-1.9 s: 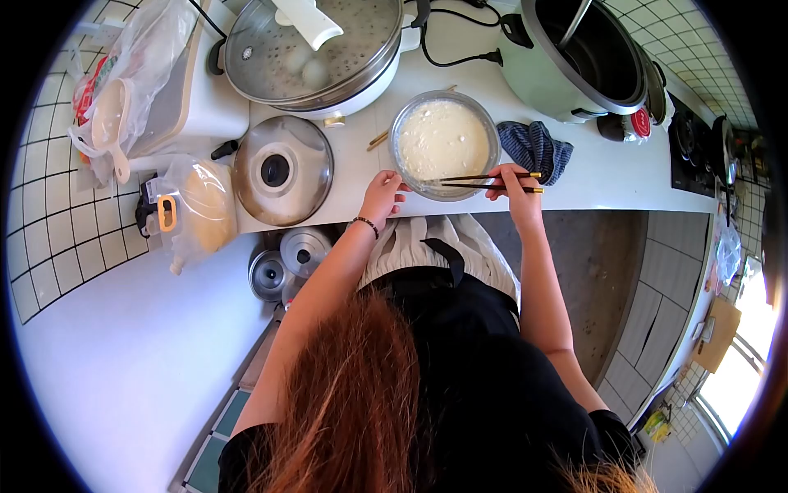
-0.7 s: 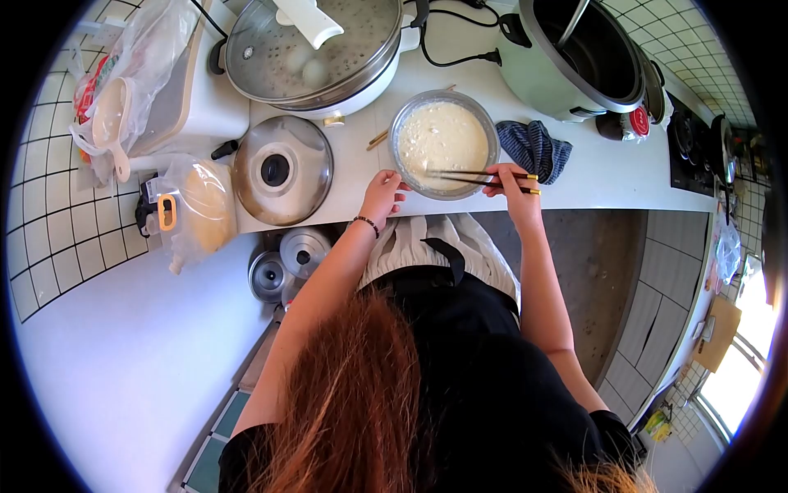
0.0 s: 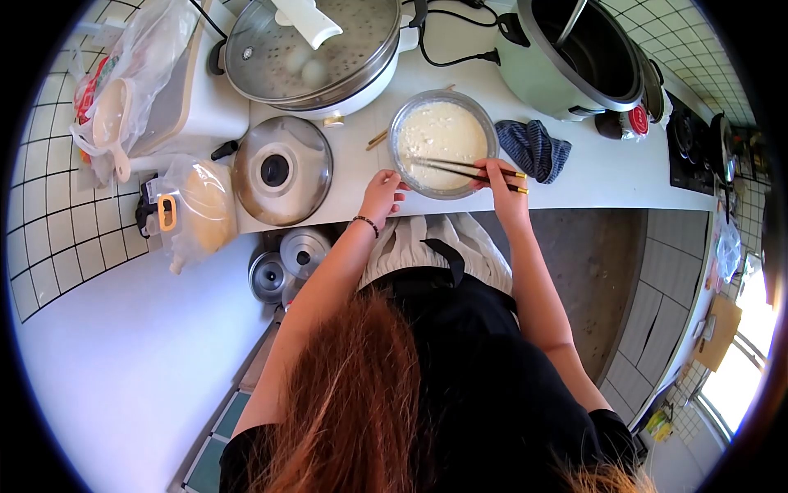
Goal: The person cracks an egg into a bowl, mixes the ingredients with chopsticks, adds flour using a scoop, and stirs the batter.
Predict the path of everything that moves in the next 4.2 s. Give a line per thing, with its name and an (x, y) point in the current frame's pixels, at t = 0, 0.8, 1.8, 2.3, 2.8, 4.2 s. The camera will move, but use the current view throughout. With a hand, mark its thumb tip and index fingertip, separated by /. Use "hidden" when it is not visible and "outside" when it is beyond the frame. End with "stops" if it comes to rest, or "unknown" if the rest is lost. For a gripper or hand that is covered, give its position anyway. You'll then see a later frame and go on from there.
pair of black chopsticks with gold ends: (474, 171) (478, 164) (486, 168) (489, 165) (487, 165) (487, 150)
right hand: (487, 164)/(476, 168) (497, 157)/(486, 160) (508, 160)/(496, 163) (510, 159)/(499, 164) (507, 158)/(496, 161) (510, 148)/(497, 145)

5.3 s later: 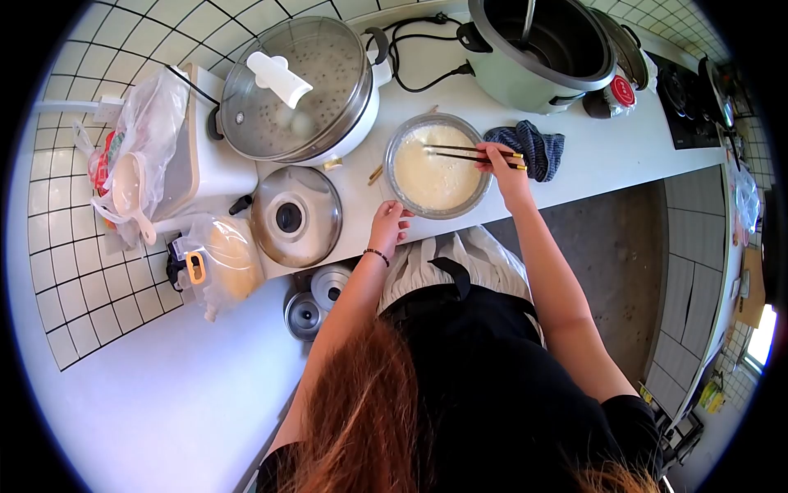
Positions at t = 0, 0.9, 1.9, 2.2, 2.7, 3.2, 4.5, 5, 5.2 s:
pair of black chopsticks with gold ends: (477, 154) (463, 166) (491, 191) (497, 181) (507, 181) (502, 165) (467, 173) (493, 171) (495, 172)
right hand: (492, 147)/(481, 146) (482, 156)/(470, 158) (503, 176)/(493, 181) (513, 171)/(503, 175) (521, 166)/(511, 170) (519, 156)/(509, 157) (482, 162)/(471, 165) (513, 165)/(502, 165) (514, 167)/(503, 168)

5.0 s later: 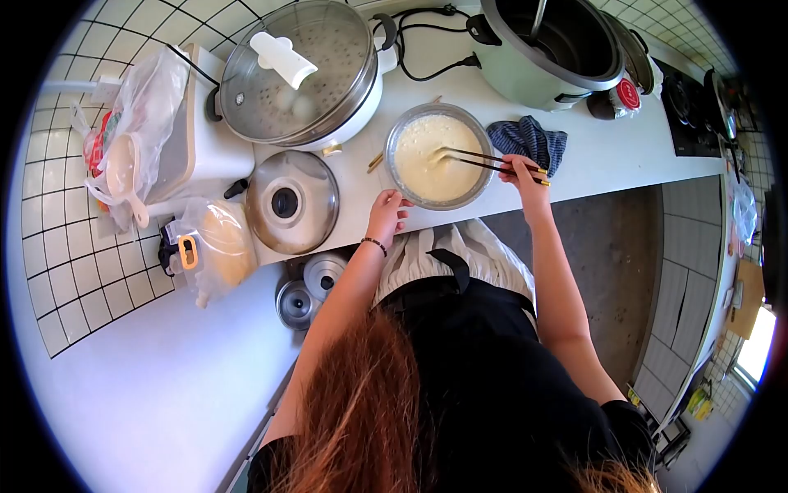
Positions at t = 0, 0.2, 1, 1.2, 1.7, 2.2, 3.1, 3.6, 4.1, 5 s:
pair of black chopsticks with gold ends: (496, 164) (498, 165) (483, 165) (480, 156) (470, 150) (487, 140) (505, 143) (513, 144) (512, 157) (495, 180)
right hand: (516, 159)/(505, 159) (517, 162)/(506, 162) (496, 159)/(487, 158) (494, 149)/(485, 148) (486, 144)/(476, 142) (504, 136)/(494, 135) (518, 138)/(508, 134) (523, 139)/(514, 135) (521, 148)/(512, 149) (511, 166)/(501, 170)

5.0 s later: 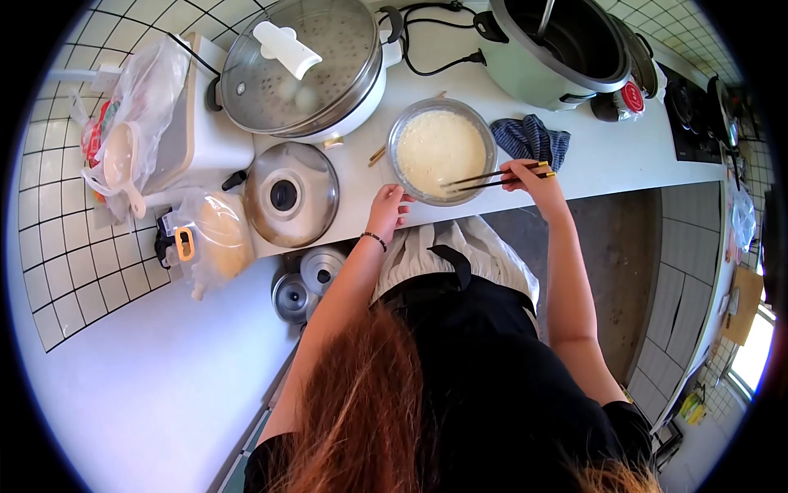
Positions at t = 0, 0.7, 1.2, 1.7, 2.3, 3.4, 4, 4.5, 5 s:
pair of black chopsticks with gold ends: (499, 177) (471, 164) (471, 141) (486, 139) (493, 141) (505, 158) (518, 152) (516, 158) (508, 163)
right hand: (515, 164)/(505, 168) (489, 157)/(477, 157) (489, 144)/(479, 143) (499, 140)/(488, 138) (512, 140)/(502, 138) (521, 148)/(512, 147) (529, 146)/(521, 144) (529, 148)/(521, 148) (529, 152)/(517, 152)

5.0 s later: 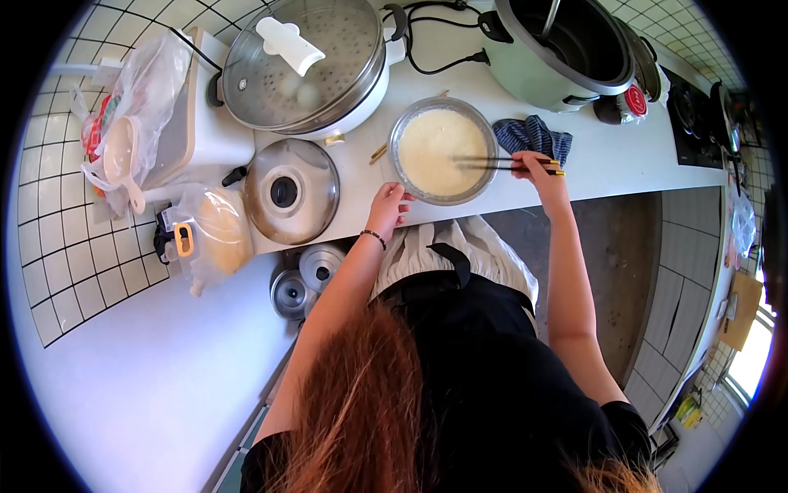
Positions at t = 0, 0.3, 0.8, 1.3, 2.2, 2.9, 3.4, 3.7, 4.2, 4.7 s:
pair of black chopsticks with gold ends: (510, 164) (512, 152) (494, 155) (481, 164) (488, 166) (470, 164) (486, 161) (495, 156) (510, 170) (509, 168)
right hand: (531, 154)/(520, 153) (533, 151)/(523, 149) (507, 152)/(495, 151) (495, 157)/(484, 156) (504, 159)/(491, 160) (478, 158)/(470, 158) (505, 142)/(497, 149) (517, 136)/(507, 143) (534, 153)/(524, 160) (534, 152)/(523, 158)

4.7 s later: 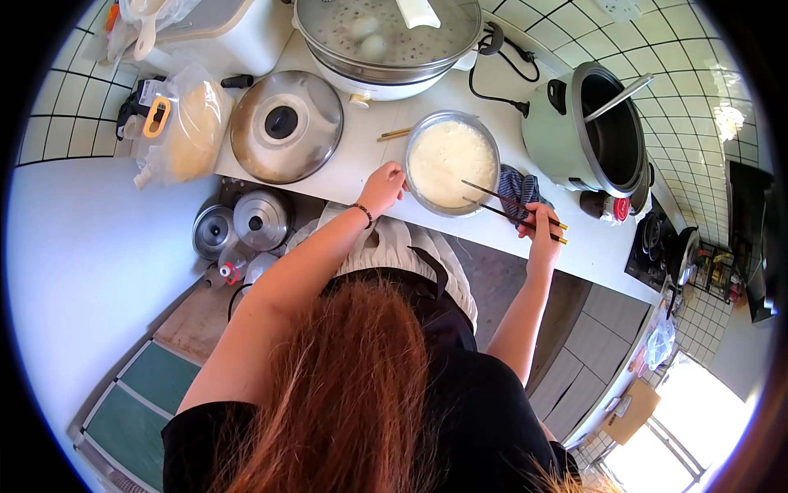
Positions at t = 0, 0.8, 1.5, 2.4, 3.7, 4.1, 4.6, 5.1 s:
pair of black chopsticks with gold ends: (515, 210) (490, 187) (484, 185) (502, 179) (512, 190) (509, 180) (479, 186) (486, 179)
left hand: (402, 175)/(404, 177) (384, 170)/(388, 172) (350, 166)/(357, 164) (346, 165)/(354, 164) (346, 162)/(355, 163) (346, 164)/(352, 164) (256, 101)/(266, 117) (147, 11)/(160, 16)
right hand: (543, 207)/(530, 207) (507, 191)/(498, 185) (500, 182)/(491, 180) (514, 179)/(506, 175) (525, 188)/(516, 185) (519, 181)/(509, 177) (500, 181)/(491, 179) (503, 184)/(496, 178)

